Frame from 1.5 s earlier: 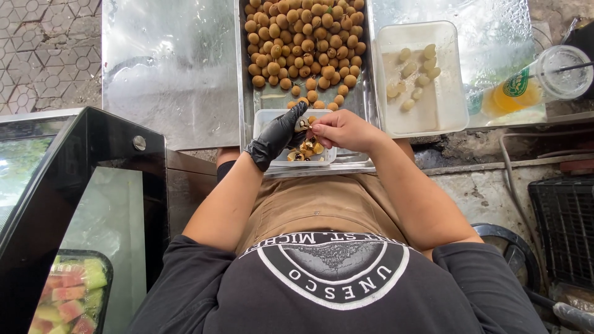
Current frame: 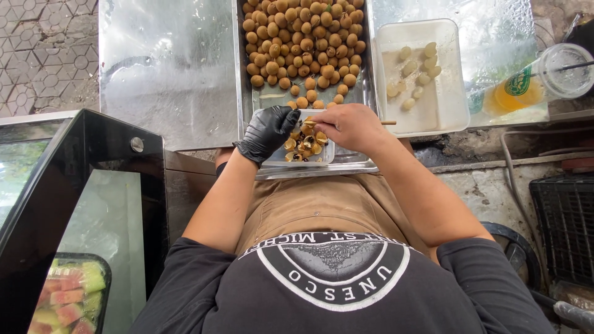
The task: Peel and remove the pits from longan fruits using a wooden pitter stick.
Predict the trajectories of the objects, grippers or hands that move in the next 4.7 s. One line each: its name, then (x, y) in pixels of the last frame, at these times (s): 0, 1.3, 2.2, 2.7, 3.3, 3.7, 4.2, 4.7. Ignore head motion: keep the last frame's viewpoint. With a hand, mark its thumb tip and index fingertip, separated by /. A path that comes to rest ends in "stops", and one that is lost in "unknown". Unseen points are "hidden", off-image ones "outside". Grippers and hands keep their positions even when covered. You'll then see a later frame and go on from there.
wooden pitter stick: (348, 122) (341, 125) (365, 146) (350, 121) (375, 119) (368, 122) (350, 112) (335, 104)
longan fruit: (298, 122) (312, 108) hidden hidden hidden hidden hidden hidden
longan fruit: hidden hidden hidden (311, 86) (315, 103) (315, 104) (311, 116) (315, 121)
left hand: (298, 113)/(292, 120) (298, 106)/(302, 99) (280, 85)/(290, 74) (306, 94)/(307, 70) (306, 102)/(316, 94) (312, 105)/(316, 90) (307, 114)/(314, 97) (309, 120)/(309, 91)
right hand: (318, 128)/(314, 122) (323, 100)/(326, 92) (376, 98)/(358, 105) (341, 121)/(334, 106) (332, 118)/(322, 93) (329, 118)/(320, 98) (339, 102)/(334, 93) (324, 109)/(326, 108)

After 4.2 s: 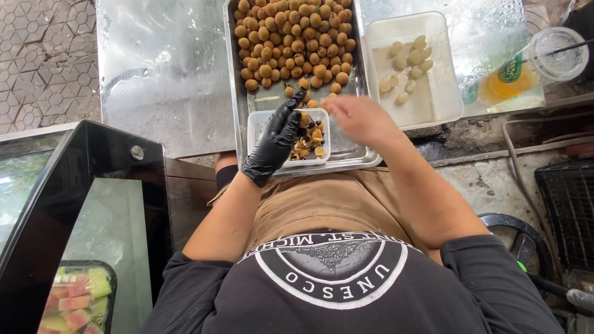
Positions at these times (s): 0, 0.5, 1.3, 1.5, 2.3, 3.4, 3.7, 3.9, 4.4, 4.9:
wooden pitter stick: (341, 113) (327, 106) (318, 115) (316, 117) (308, 114) (304, 118) (305, 119) (303, 119) (299, 122) (305, 113)
longan fruit: (303, 119) (307, 124) (304, 134) (298, 114) (292, 103) (293, 113) (291, 113) (290, 116) (289, 118) (290, 105)
left hand: (300, 117)/(305, 100) (302, 123)/(300, 94) (298, 128)/(309, 112) (294, 117)/(296, 99) (291, 117)/(284, 96) (287, 118)/(290, 101) (280, 114)/(286, 100) (280, 114)/(288, 104) (279, 108)/(291, 112) (288, 111)/(293, 95)
right hand: (330, 104)/(325, 95) (316, 111)/(318, 111) (319, 112)/(322, 110) (314, 125)/(315, 122) (304, 120)/(300, 107) (308, 124)/(303, 112) (308, 126)/(303, 115) (308, 126)/(302, 114) (304, 129)/(301, 124) (309, 120)/(306, 115)

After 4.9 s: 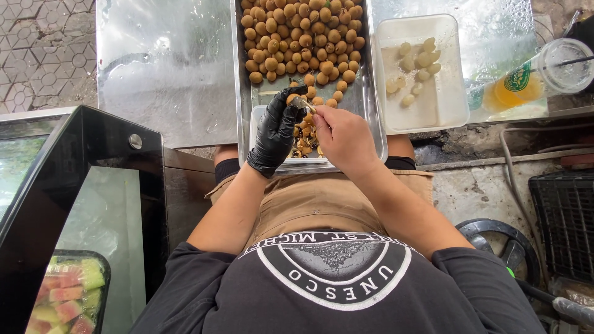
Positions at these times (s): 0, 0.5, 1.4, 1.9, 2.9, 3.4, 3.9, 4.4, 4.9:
wooden pitter stick: (312, 109) (309, 110) (306, 118) (312, 113) (316, 115) (318, 124) (318, 126) (317, 130) (309, 125)
longan fruit: (296, 101) (294, 101) (292, 115) (299, 107) (302, 110) (302, 124) (303, 124) (300, 128) (294, 125)
left hand: (294, 107)/(299, 91) (293, 106)/(301, 93) (290, 97)/(292, 118) (299, 111)/(302, 98) (303, 116)/(306, 99) (299, 125)/(309, 114) (298, 130)/(307, 111) (295, 127)/(304, 122) (298, 132)/(301, 121)
right hand: (315, 117)/(312, 112) (313, 117)/(308, 108) (311, 124)/(310, 119) (314, 118)/(314, 119) (315, 117)/(317, 121) (318, 125)/(317, 137) (319, 127)/(316, 141) (317, 131)/(315, 143) (312, 128)/(310, 140)

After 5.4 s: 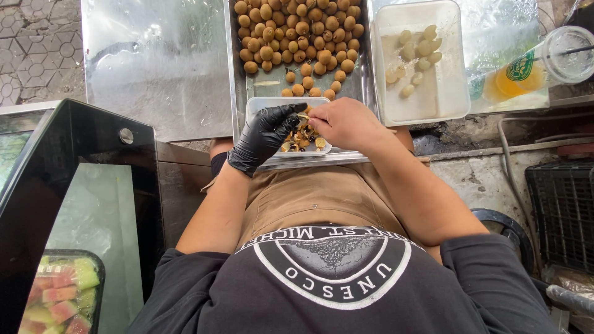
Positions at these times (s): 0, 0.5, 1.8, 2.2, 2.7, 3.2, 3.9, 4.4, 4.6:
wooden pitter stick: (307, 117) (311, 113) (341, 112) (315, 107) (308, 103) (311, 97) (306, 105) (307, 110) (322, 107)
longan fruit: (295, 118) (299, 117) (290, 105) (291, 107) (293, 106) (292, 106) (283, 116) (294, 115) hidden
left hand: (296, 121)/(300, 106) (292, 120)/(300, 104) (297, 114)/(297, 92) (294, 114)/(291, 91) (295, 115)/(298, 101) (293, 106)/(298, 98) (285, 115)/(293, 106) (291, 118)/(298, 107) (284, 109)/(288, 99)
right hand: (311, 121)/(313, 122) (312, 120)/(306, 117) (308, 111)/(308, 109) (305, 114)/(311, 113) (297, 110)/(300, 104) (300, 117)/(301, 108) (293, 121)/(291, 114) (296, 121)/(295, 115) (307, 116)/(309, 112)

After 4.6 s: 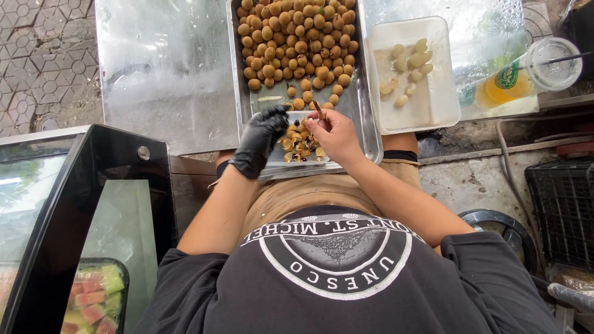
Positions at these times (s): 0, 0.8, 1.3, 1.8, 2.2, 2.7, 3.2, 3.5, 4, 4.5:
wooden pitter stick: (321, 115) (328, 155) (325, 120) (339, 129) (350, 136) (338, 134) (329, 132) (324, 131) (310, 130) (304, 136)
longan fruit: hidden hidden (295, 105) (298, 120) (304, 119) (305, 120) (298, 125) (295, 118) (296, 123) (290, 128)
left hand: (285, 118)/(288, 108) (319, 83)/(325, 68) (288, 106)/(298, 96) (293, 119)/(302, 114) (297, 119)/(305, 112) (298, 119)/(303, 118) (290, 121)/(299, 115) (286, 121)/(293, 108) (291, 125)/(296, 115) (284, 125)/(288, 118)
right hand: (307, 124)/(309, 121) (333, 157)/(327, 152) (325, 128)/(317, 112) (316, 136)/(299, 113) (315, 137)/(302, 114) (319, 125)/(311, 113) (327, 118)/(324, 108) (323, 137)/(325, 124) (313, 134)/(310, 128) (308, 142)/(305, 136)

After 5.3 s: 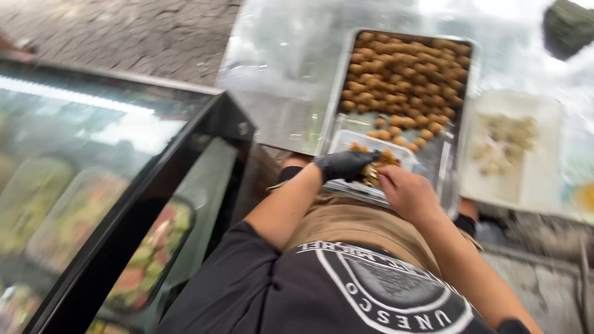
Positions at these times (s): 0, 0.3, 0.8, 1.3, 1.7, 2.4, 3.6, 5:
wooden pitter stick: (379, 173) (386, 172) (397, 170) (395, 168) (395, 164) (387, 161) (402, 168) (412, 156)
longan fruit: (370, 169) hidden hidden hidden hidden (375, 154) (379, 149) hidden
left hand: (378, 156)/(369, 175) (391, 163)/(378, 157) (388, 163)/(399, 153) (389, 150)/(395, 150) (387, 161)/(394, 152) (369, 153)/(376, 147) (367, 142)/(371, 136) (379, 133)/(389, 120)
right hand: (380, 179)/(379, 172) (394, 170)/(392, 175) (395, 170)/(390, 171) (399, 169)/(392, 170) (397, 166)/(391, 164) (390, 159)/(384, 163) (385, 150)/(386, 143) (414, 163)/(413, 144)

